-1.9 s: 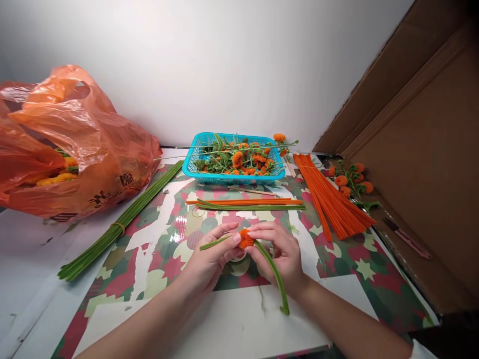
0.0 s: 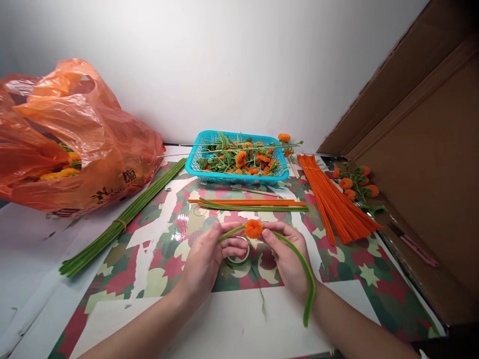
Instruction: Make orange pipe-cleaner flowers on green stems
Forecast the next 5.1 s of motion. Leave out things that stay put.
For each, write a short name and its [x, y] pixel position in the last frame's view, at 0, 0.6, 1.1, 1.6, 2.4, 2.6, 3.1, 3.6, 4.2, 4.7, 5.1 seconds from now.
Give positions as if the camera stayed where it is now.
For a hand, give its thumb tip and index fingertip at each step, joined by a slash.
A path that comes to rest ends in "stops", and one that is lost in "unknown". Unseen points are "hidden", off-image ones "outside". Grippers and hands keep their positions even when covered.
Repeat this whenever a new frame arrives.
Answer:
orange pipe-cleaner flower with green stem: [254, 229] [253, 242] [255, 248] [258, 259] [249, 247] [242, 249] [243, 252] [243, 243] [243, 241] [244, 242] [244, 246]
left hand: [229, 221]/[243, 227] [248, 244]/[253, 249] [255, 256]/[255, 257] [248, 251]/[247, 255] [253, 247]/[257, 247] [246, 239]/[251, 250] [244, 233]/[247, 249] [241, 229]/[252, 241] [246, 238]/[251, 254] [247, 236]/[256, 233] [247, 234]/[255, 229]
right hand: [263, 230]/[262, 227] [259, 237]/[262, 235] [263, 237]/[265, 236] [266, 250]/[266, 242] [258, 249]/[261, 236] [254, 254]/[257, 229] [247, 257]/[241, 261] [259, 244]/[248, 243] [248, 256]/[238, 264] [253, 247]/[249, 244] [254, 247]/[248, 243]

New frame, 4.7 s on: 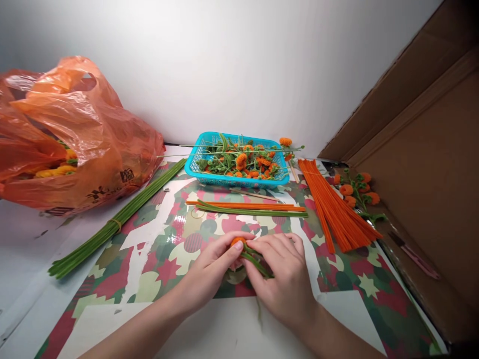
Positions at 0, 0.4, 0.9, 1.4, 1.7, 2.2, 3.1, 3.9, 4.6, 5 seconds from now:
orange pipe-cleaner flower with green stem: [242, 247] [241, 252] [244, 253] [245, 247] [247, 248] [251, 256] [247, 248] [246, 254] [242, 240] [245, 245]
left hand: [245, 242]/[254, 238] [245, 240]/[254, 234] [247, 247]/[261, 246] [245, 251]/[254, 240] [244, 252]/[252, 236] [241, 261]/[257, 253] [242, 249]/[243, 257] [247, 248]/[244, 256] [234, 240]/[237, 246] [236, 247]/[245, 251]
right hand: [250, 253]/[247, 250] [252, 253]/[245, 249] [248, 253]/[246, 272] [250, 252]/[253, 270] [250, 248]/[254, 267] [250, 253]/[253, 268] [249, 261]/[250, 270] [257, 261]/[247, 267] [252, 252]/[262, 257] [250, 248]/[247, 247]

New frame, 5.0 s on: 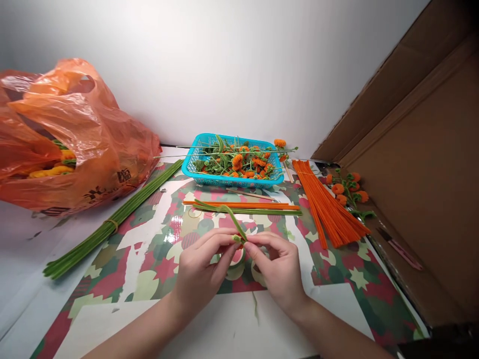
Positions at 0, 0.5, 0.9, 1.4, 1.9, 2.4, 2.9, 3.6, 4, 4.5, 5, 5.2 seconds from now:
orange pipe-cleaner flower with green stem: [242, 241] [243, 238] [242, 237] [237, 244] [241, 239] [238, 233] [238, 239] [238, 238] [246, 242] [241, 248] [250, 253] [251, 244]
left hand: [233, 243]/[241, 247] [232, 227]/[242, 237] [243, 236]/[244, 234] [241, 238]/[241, 240] [236, 246]/[239, 251] [236, 231]/[235, 231] [237, 232]/[239, 235] [240, 238]/[239, 247] [239, 256]/[247, 257] [243, 238]/[237, 244] [238, 232]/[242, 233] [245, 243]/[246, 229]
right hand: [246, 244]/[243, 244] [250, 245]/[244, 247] [249, 247]/[243, 247] [257, 244]/[241, 248] [243, 241]/[243, 252] [255, 243]/[251, 239] [250, 242]/[240, 244] [251, 243]/[244, 251] [243, 247]/[240, 251] [256, 229]/[249, 223] [256, 229]/[250, 240] [266, 225]/[257, 232]

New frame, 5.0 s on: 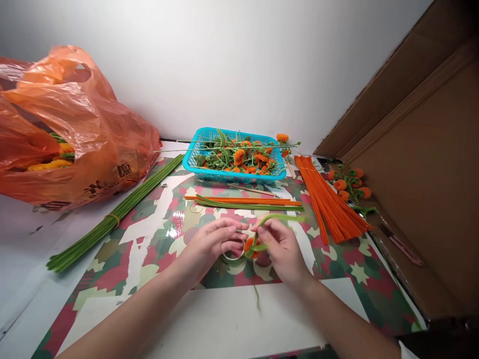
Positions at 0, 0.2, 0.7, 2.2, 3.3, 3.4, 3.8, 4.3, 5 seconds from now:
orange pipe-cleaner flower with green stem: [252, 248] [253, 239] [245, 235] [245, 245] [245, 254] [246, 254] [248, 249] [249, 248] [247, 242]
left hand: [240, 227]/[244, 228] [247, 238]/[248, 224] [244, 234]/[246, 236] [248, 240]/[242, 245] [243, 244]/[246, 246] [245, 248]/[247, 245] [249, 248]/[248, 253] [250, 246]/[247, 251] [248, 243]/[246, 246]
right hand: [258, 224]/[252, 235] [268, 220]/[259, 227] [257, 234]/[253, 238] [253, 248]/[259, 247] [260, 244]/[260, 245] [259, 243]/[260, 244] [256, 255]/[262, 255] [255, 255]/[259, 256] [254, 253]/[245, 253]

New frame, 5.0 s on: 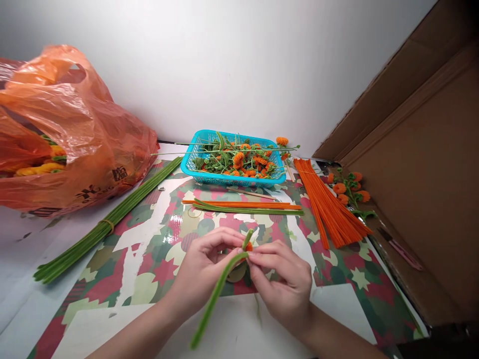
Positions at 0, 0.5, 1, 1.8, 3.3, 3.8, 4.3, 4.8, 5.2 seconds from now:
orange pipe-cleaner flower with green stem: [247, 249] [243, 239] [240, 240] [239, 238] [240, 237] [242, 236] [243, 238] [249, 253] [246, 258]
left hand: [248, 250]/[246, 254] [242, 238]/[239, 249] [238, 242]/[237, 251] [239, 234]/[235, 233] [239, 234]/[235, 241] [243, 240]/[239, 246] [245, 242]/[241, 240] [250, 252]/[248, 242] [249, 253]/[243, 255]
right hand: [255, 261]/[245, 261] [258, 251]/[241, 249] [244, 248]/[248, 248] [253, 245]/[240, 246] [248, 244]/[243, 245] [246, 242]/[246, 249] [245, 245]/[247, 250] [255, 238]/[248, 221] [252, 246]/[248, 254]

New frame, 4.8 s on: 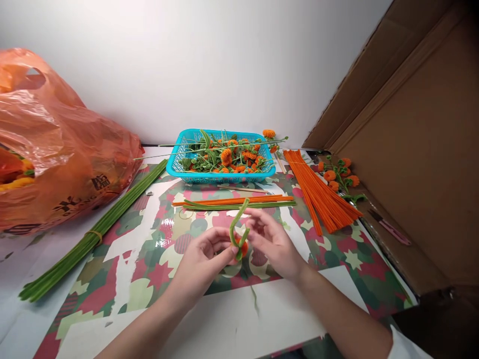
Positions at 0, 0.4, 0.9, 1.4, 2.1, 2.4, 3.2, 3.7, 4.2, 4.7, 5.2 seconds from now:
orange pipe-cleaner flower with green stem: [241, 248] [238, 253] [235, 241] [239, 242] [233, 238] stops
left hand: [243, 247]/[240, 238] [241, 248]/[236, 251] [232, 242]/[229, 242] [242, 247]/[237, 253] [233, 237]/[232, 248] [229, 242]/[231, 251] [235, 240]/[234, 253] [235, 239]/[236, 245] [237, 236]/[232, 247] [237, 238]/[232, 250] [231, 236]/[231, 247]
right hand: [246, 233]/[239, 217] [242, 241]/[240, 249] [247, 238]/[244, 241] [243, 257]/[231, 254] [239, 245]/[231, 239] [238, 245]/[232, 238] [236, 247]/[229, 241] [237, 242]/[237, 233] [234, 247]/[237, 241] [233, 249]/[237, 241] [255, 232]/[236, 239]

